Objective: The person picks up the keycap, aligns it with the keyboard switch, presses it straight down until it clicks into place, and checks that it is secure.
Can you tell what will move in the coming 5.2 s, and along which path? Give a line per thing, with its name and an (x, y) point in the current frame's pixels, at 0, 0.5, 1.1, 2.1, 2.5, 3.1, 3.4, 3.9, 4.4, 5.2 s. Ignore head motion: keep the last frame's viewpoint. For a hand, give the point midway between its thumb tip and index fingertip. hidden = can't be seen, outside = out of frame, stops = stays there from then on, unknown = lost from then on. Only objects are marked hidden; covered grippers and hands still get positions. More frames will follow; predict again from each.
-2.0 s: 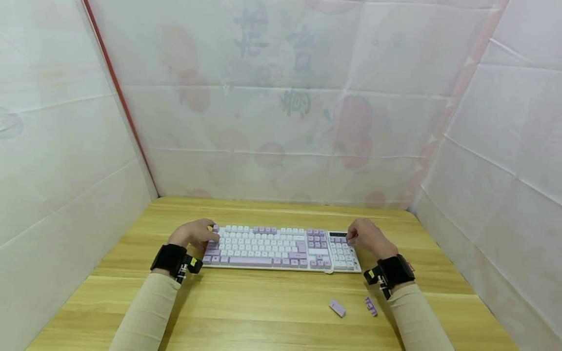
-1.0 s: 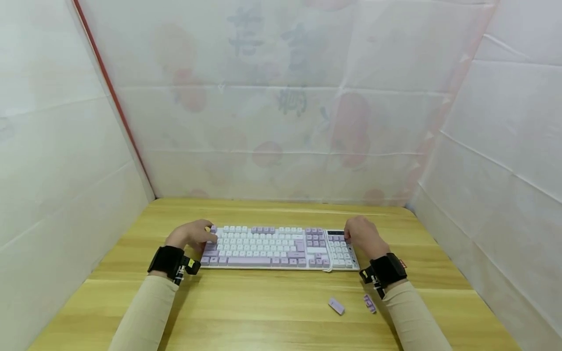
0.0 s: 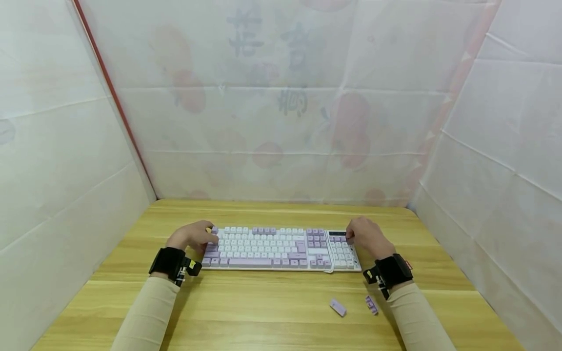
right hand: (355, 244) (355, 244) (354, 243) (350, 242) (347, 244) (340, 251) (338, 255) (336, 258) (333, 264) (331, 269)

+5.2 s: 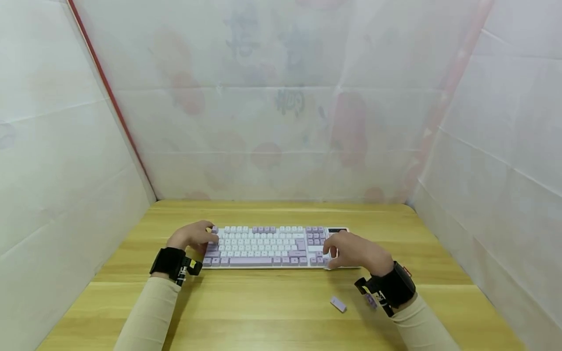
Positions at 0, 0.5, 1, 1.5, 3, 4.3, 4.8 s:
long purple keycap: (338, 304) (338, 304) (338, 304) (338, 304) (335, 291) (334, 277) (334, 268)
right hand: (331, 266) (329, 271) (330, 281) (333, 297) (334, 294) (337, 286) (337, 275)

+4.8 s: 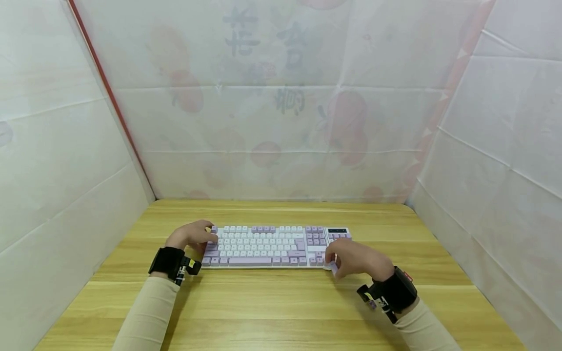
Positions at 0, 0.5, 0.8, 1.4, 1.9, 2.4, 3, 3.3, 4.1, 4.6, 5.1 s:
long purple keycap: (334, 268) (343, 255) (349, 250) (355, 246) (355, 245) (354, 246) (354, 248) stops
right hand: (336, 275) (339, 264) (346, 259) (353, 255) (357, 253) (358, 254) (359, 257) stops

